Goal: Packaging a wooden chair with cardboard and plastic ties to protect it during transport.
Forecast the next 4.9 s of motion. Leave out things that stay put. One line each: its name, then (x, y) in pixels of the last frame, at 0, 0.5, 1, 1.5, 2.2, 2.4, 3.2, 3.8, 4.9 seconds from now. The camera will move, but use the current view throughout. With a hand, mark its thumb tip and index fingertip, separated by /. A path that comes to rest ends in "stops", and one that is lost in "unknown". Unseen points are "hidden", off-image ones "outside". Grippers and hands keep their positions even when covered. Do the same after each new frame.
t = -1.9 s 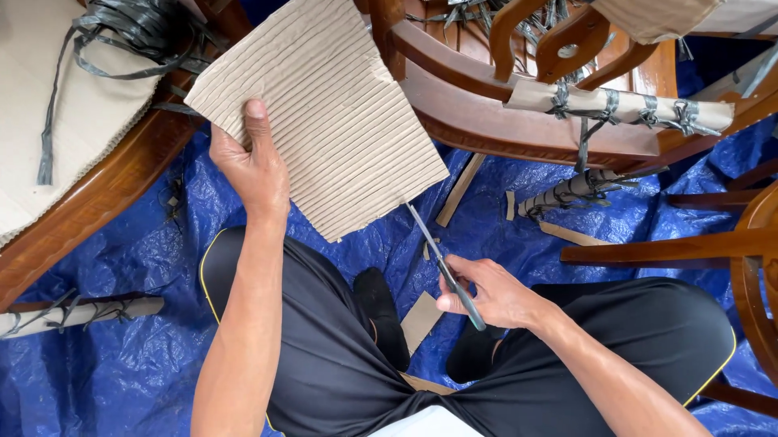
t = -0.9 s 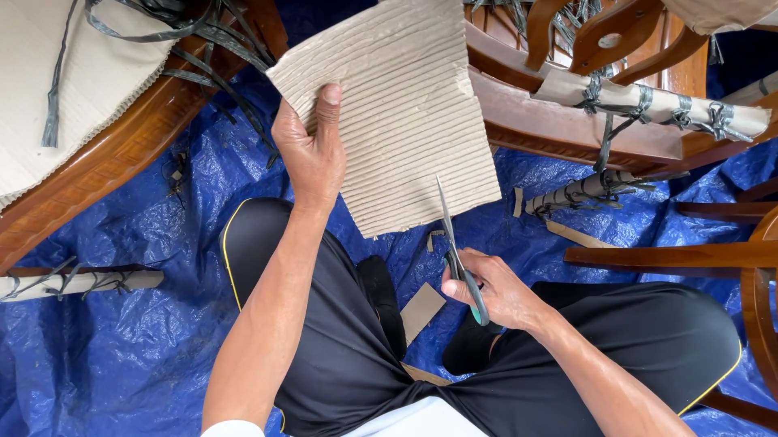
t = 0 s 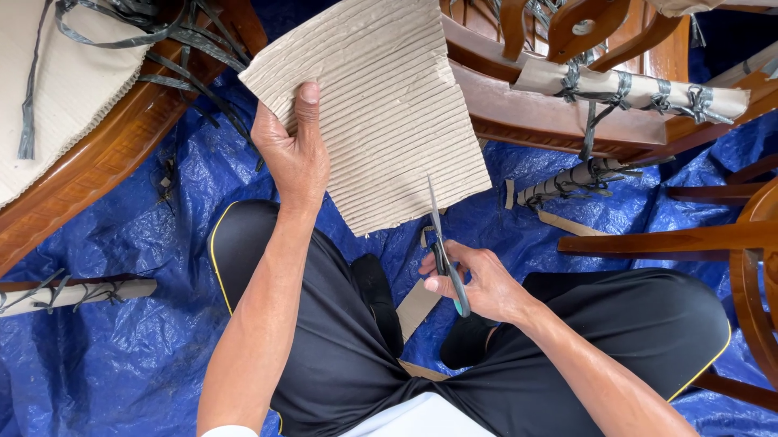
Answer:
corrugated cardboard sheet: (377, 118) (365, 115) (376, 118) (378, 119) (378, 119) (379, 119) (378, 119) (378, 120) (392, 128)
left hand: (314, 93)/(313, 76) (298, 90)/(299, 77) (313, 93)/(313, 78) (314, 93)/(313, 76) (315, 94)/(314, 77) (315, 93)/(316, 77) (315, 95)/(316, 79) (314, 95)/(313, 77) (327, 104)/(329, 88)

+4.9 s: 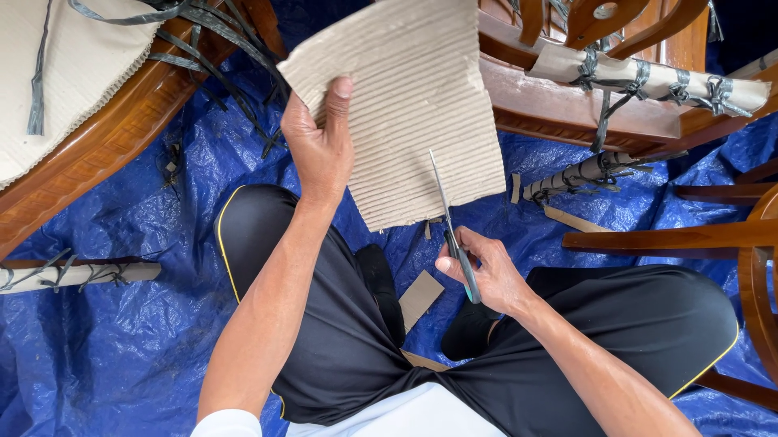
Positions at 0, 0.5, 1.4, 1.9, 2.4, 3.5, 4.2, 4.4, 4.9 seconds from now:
scissors with black and teal handles: (451, 231) (453, 228) (461, 224) (466, 220) (470, 218) (476, 216) (466, 213) (453, 222) (488, 147)
corrugated cardboard sheet: (407, 115) (421, 122) (439, 139) (450, 153) (454, 163) (461, 189) (442, 177) (358, 120) (339, 109)
left hand: (344, 88)/(346, 73) (360, 99)/(359, 85) (388, 121)/(387, 108) (402, 134)/(401, 120) (412, 146)/(412, 132) (428, 166)/(428, 156) (405, 154)/(406, 149) (332, 111)/(338, 106) (311, 130)/(332, 126)
right hand: (434, 266)/(450, 266) (434, 263)/(449, 263) (442, 253)/(449, 249) (443, 248)/(447, 233) (447, 244)/(452, 230) (452, 243)/(456, 228) (447, 244)/(450, 232) (436, 260)/(446, 244) (435, 149)/(457, 138)

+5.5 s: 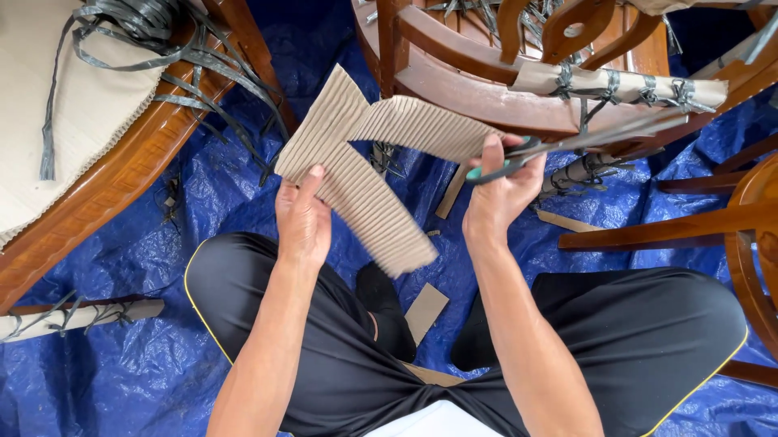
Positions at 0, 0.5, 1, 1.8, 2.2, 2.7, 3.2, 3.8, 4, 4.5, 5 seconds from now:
scissors with black and teal handles: (550, 147) (556, 93) (565, 93) (554, 178) (590, 184) (558, 208) (494, 291) (453, 259) (451, 256) (448, 258) (447, 263)
corrugated cardboard sheet: (350, 152) (405, 114) (414, 107) (388, 199) (448, 185) (429, 190) (403, 144) (400, 160) (393, 158) (402, 159) (409, 174)
left hand: (318, 171)/(313, 157) (355, 128)/(350, 117) (363, 122)/(360, 115) (384, 157)/(383, 135) (404, 231)/(399, 225) (456, 241)/(433, 219) (407, 194)/(392, 170) (425, 218)/(405, 188) (424, 217)/(405, 188) (423, 219)/(404, 190) (428, 231)/(409, 206)
right hand: (493, 137)/(506, 142) (506, 90)/(522, 103) (517, 88)/(530, 103) (495, 220)/(517, 185) (524, 200)/(534, 210) (500, 224)/(508, 236) (485, 320)/(490, 319) (446, 304)/(455, 307) (445, 306)/(452, 306) (440, 305)/(447, 308) (437, 304)/(447, 310)

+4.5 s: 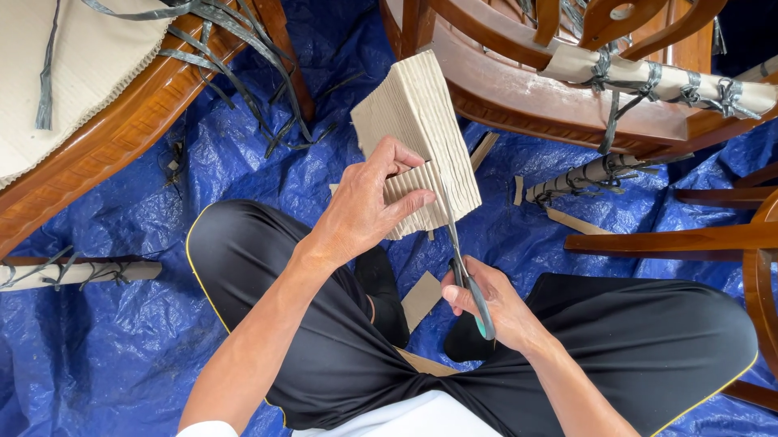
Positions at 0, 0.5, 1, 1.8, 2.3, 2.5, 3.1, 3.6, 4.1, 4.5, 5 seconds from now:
scissors with black and teal handles: (455, 243) (453, 248) (451, 254) (443, 262) (426, 250) (436, 245) (443, 259) (462, 258) stops
corrugated cardboard sheet: (416, 136) (424, 152) (421, 165) (429, 186) (422, 128) stops
small rectangular corrugated cardboard piece: hidden hidden hidden hidden (384, 211) (377, 166) (450, 107) (471, 95) (507, 77) (501, 68) (510, 65)
left hand: (434, 199)/(417, 167) (438, 213)/(420, 184) (441, 228)/(426, 198) (434, 248)/(424, 219) (400, 203)/(389, 176) (368, 128)/(367, 120) (407, 58)/(422, 59) (405, 48)/(425, 46) (448, 44)/(455, 44) (474, 37)/(487, 29) (467, 30)/(478, 13)
right hand: (442, 291)/(448, 294) (438, 289)/(448, 296) (433, 289)/(441, 295) (425, 289)/(429, 293) (413, 266)/(430, 275) (430, 268)/(451, 268) (461, 277)/(459, 275) (474, 192)/(456, 187) (564, 105)/(551, 115) (569, 81)/(557, 88) (584, 80)/(571, 89)

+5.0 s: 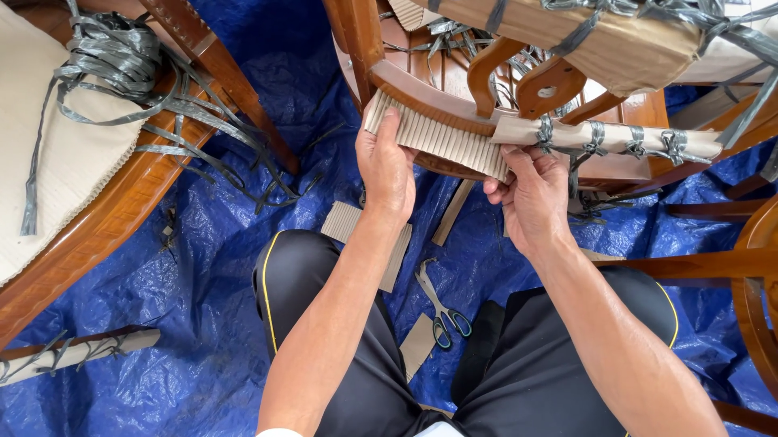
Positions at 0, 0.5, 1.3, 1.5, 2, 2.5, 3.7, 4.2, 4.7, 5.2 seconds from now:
small rectangular corrugated cardboard piece: (438, 136) (437, 131) (435, 129) (439, 127) (446, 113) (440, 111) (446, 115) (451, 113) (460, 114) (460, 114)
left hand: (390, 111)/(401, 91) (362, 120)/(399, 87) (361, 122)/(394, 95) (367, 111)/(400, 93) (395, 77)/(405, 83) (445, 109)/(443, 104) (395, 87)/(421, 74) (415, 67)/(424, 76) (418, 57)/(423, 71) (429, 77)/(434, 82)
right hand: (509, 144)/(500, 151) (508, 173)/(503, 135) (483, 161)/(487, 129) (488, 154)/(486, 134) (505, 130)/(497, 131) (509, 128)/(500, 126) (501, 121)/(491, 119) (511, 116)/(487, 120) (505, 120)/(489, 121) (500, 121)/(489, 119)

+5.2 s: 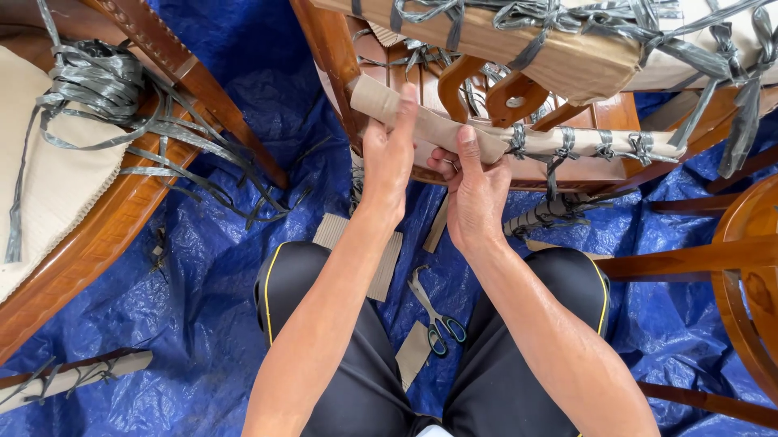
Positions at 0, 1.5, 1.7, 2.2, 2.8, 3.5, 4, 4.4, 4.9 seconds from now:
left hand: (397, 90)/(405, 94) (384, 134)/(370, 137) (397, 165)/(393, 125) (419, 97)/(415, 100) (416, 93)/(415, 96) (410, 91)/(406, 95) (400, 139)/(421, 87) (430, 123)/(430, 97) (429, 108)/(428, 99)
right hand: (467, 130)/(459, 128) (473, 124)/(463, 131) (471, 122)/(458, 130) (475, 125)/(460, 126) (486, 121)/(463, 126) (482, 118)/(454, 127) (478, 122)/(457, 134) stops

